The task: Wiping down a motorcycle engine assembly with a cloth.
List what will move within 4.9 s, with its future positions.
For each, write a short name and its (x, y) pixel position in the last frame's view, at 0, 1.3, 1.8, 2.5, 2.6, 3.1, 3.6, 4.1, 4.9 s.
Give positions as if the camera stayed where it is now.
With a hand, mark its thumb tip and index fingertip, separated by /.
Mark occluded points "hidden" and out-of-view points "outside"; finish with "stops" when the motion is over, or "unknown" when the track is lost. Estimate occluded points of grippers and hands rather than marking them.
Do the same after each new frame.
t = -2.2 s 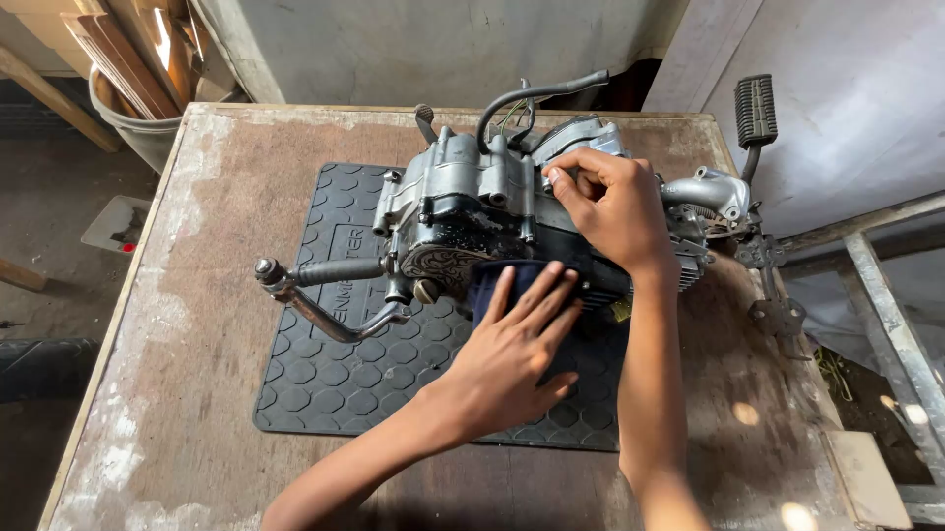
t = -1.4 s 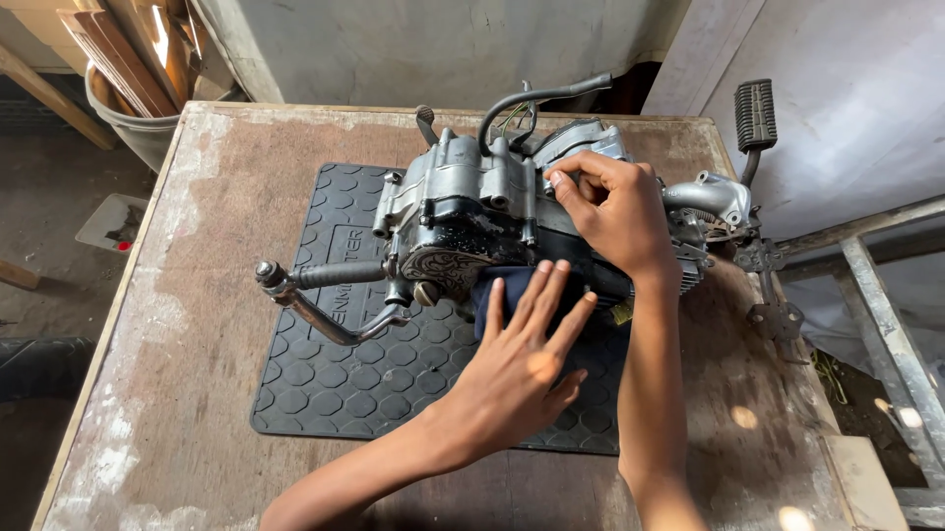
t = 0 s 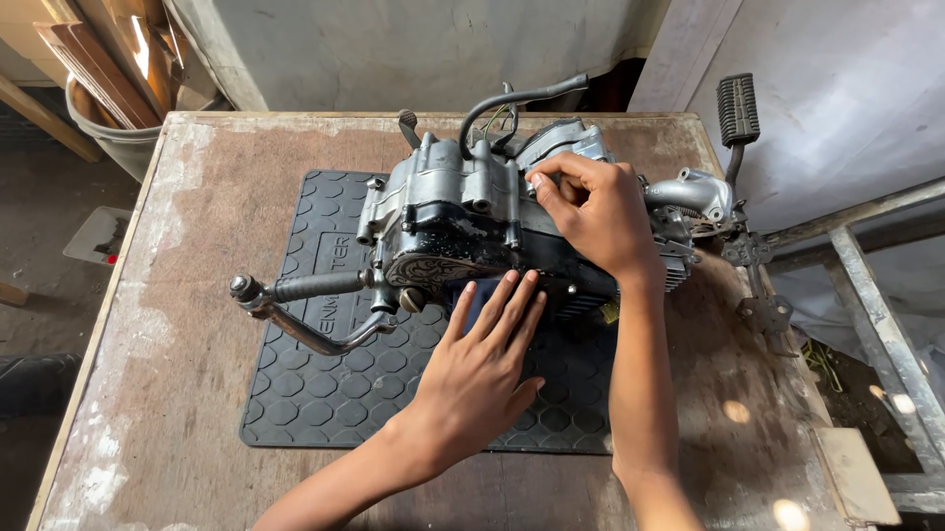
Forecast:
left hand: (534, 385)/(540, 297) (556, 382)/(568, 304) (565, 395)/(582, 308) (564, 384)/(585, 295) (558, 378)/(566, 286) (564, 375)/(573, 295) (574, 389)/(591, 309) (573, 392)/(592, 317) (560, 394)/(572, 316)

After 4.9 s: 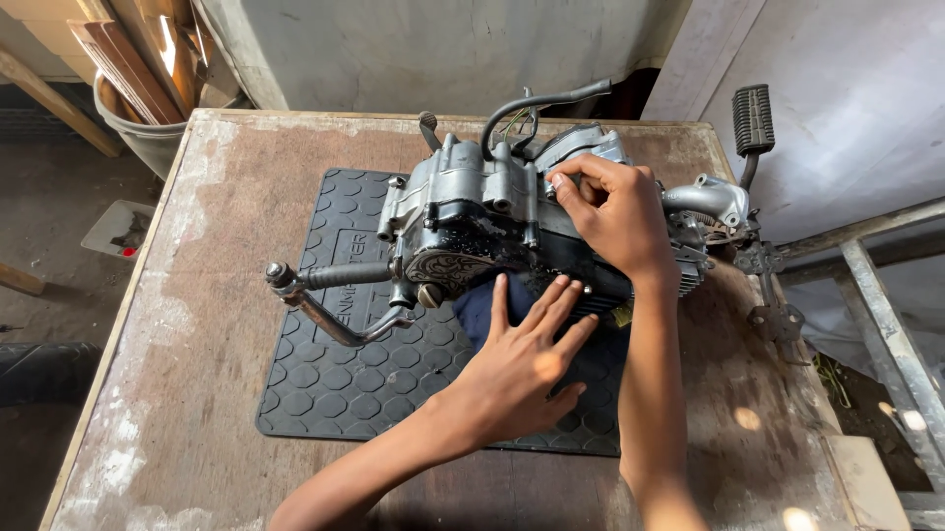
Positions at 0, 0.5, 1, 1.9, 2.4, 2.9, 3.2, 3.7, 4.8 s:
dark blue cloth: (492, 310) (496, 304) (498, 304) (523, 322) (524, 324) (529, 324) (528, 319) (537, 291) (534, 299)
left hand: (575, 390)/(589, 314) (587, 389)/(604, 336) (591, 378)/(604, 336) (495, 299)/(496, 294) (518, 294)/(508, 292) (519, 302)/(517, 294) (517, 307)/(512, 295) (551, 311)/(545, 286) (541, 325)/(536, 245)

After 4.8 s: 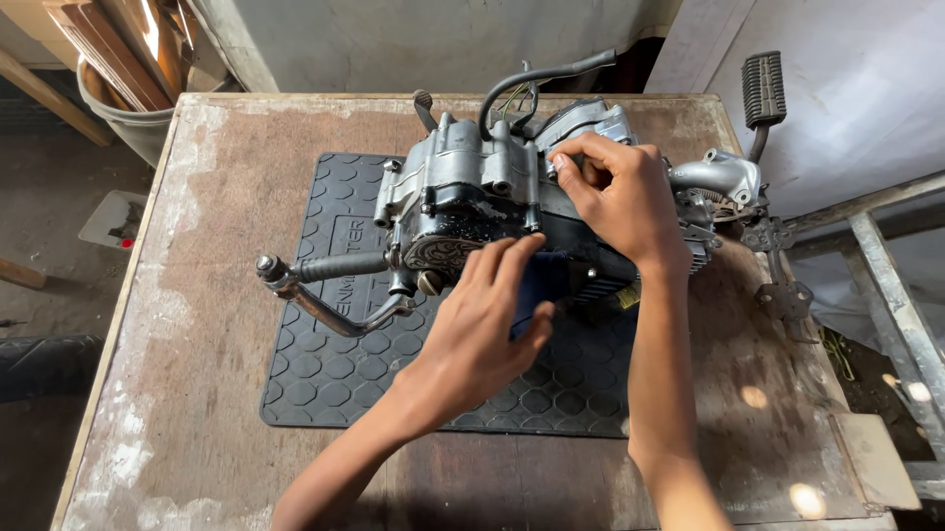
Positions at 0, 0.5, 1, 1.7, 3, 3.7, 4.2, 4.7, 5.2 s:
dark blue cloth: (536, 286) (497, 306) (510, 302) (521, 302) (532, 298) (536, 296) (539, 293) (518, 290) (531, 282)
left hand: (544, 312)/(537, 230) (455, 263)/(491, 191) (448, 207)/(454, 184) (462, 202)/(456, 170) (456, 211)/(453, 166) stops
right hand: (561, 161)/(551, 168) (487, 303)/(490, 295) (509, 317)/(493, 295) (494, 320)/(487, 302) (508, 320)/(492, 306) (514, 322)/(497, 303) (526, 321)/(504, 306) (487, 310)/(481, 304) (515, 298)/(504, 283)

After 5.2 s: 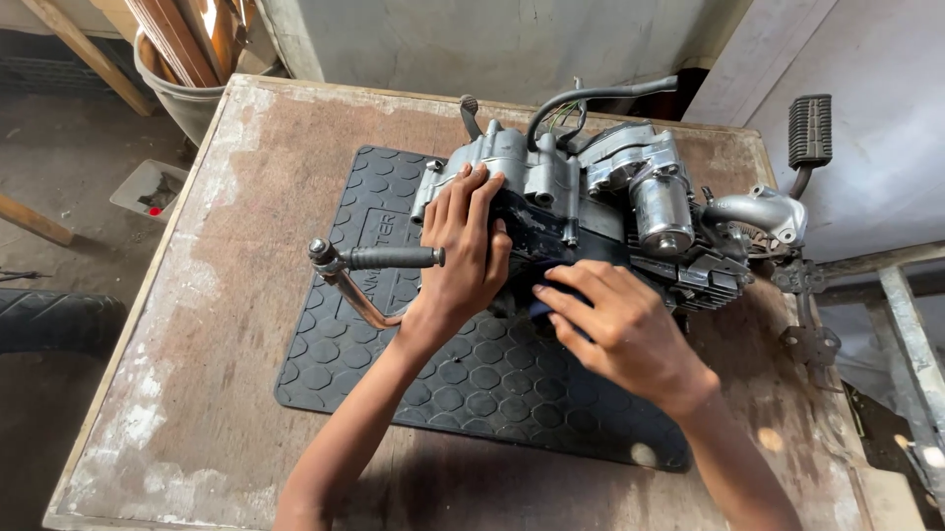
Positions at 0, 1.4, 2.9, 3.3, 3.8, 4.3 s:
left hand: (500, 223)/(503, 173) (503, 223)/(503, 174) (501, 224)/(502, 174) (502, 224)/(502, 174) (501, 219)/(502, 173) (500, 189)/(509, 180)
right hand: (550, 310)/(541, 294) (529, 319)/(530, 317) (543, 327)/(532, 325) (517, 323)/(512, 322) (539, 322)/(535, 316) (571, 315)/(565, 311)

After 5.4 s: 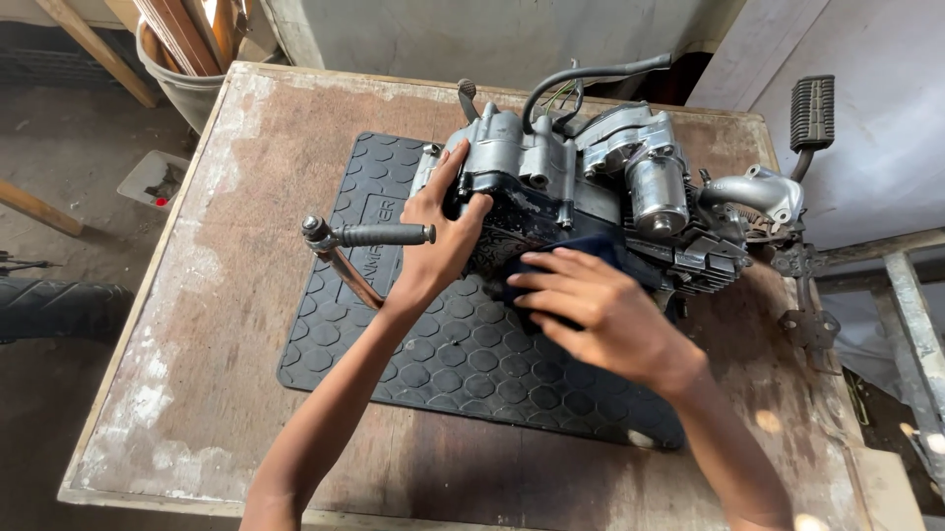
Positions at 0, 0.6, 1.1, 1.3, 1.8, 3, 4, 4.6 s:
left hand: (494, 193)/(474, 132) (487, 198)/(467, 140) (491, 199)/(463, 151) stops
right hand: (531, 316)/(521, 306) (521, 314)/(511, 312) (512, 310)/(504, 308) (541, 303)/(528, 301) (510, 311)/(503, 311) (509, 307)/(499, 310) (546, 285)/(545, 283) (552, 283)/(547, 282)

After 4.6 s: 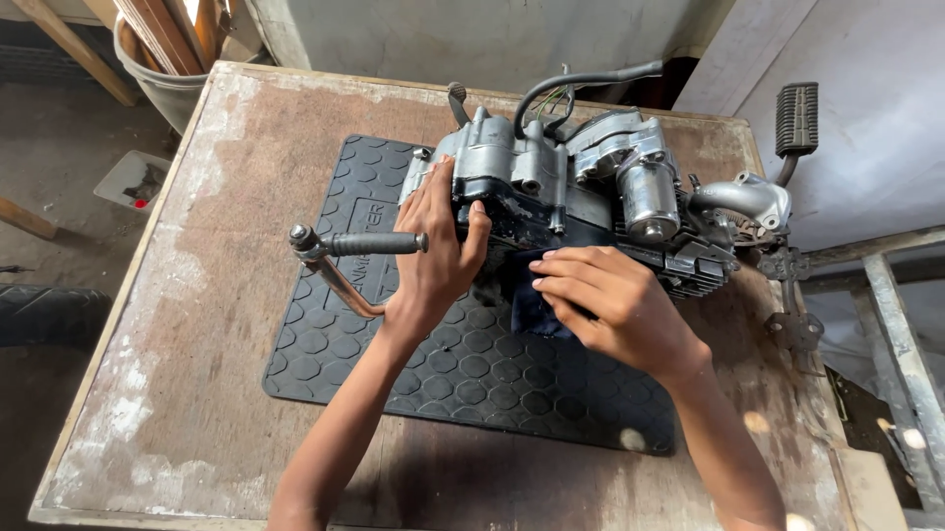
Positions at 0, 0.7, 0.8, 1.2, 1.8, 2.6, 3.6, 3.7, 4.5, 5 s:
dark blue cloth: (548, 292) (548, 296) (544, 295) (561, 270) (540, 288) (558, 263) (557, 272) (538, 287) (543, 277) (554, 281)
right hand: (546, 293)/(542, 291) (543, 298)/(538, 293) (540, 300)/(536, 297) (521, 314)/(512, 307) (508, 320)/(499, 315) (529, 309)/(516, 307) (524, 319)/(517, 313) (494, 322)/(492, 320) (499, 317)/(498, 314) (518, 314)/(512, 296)

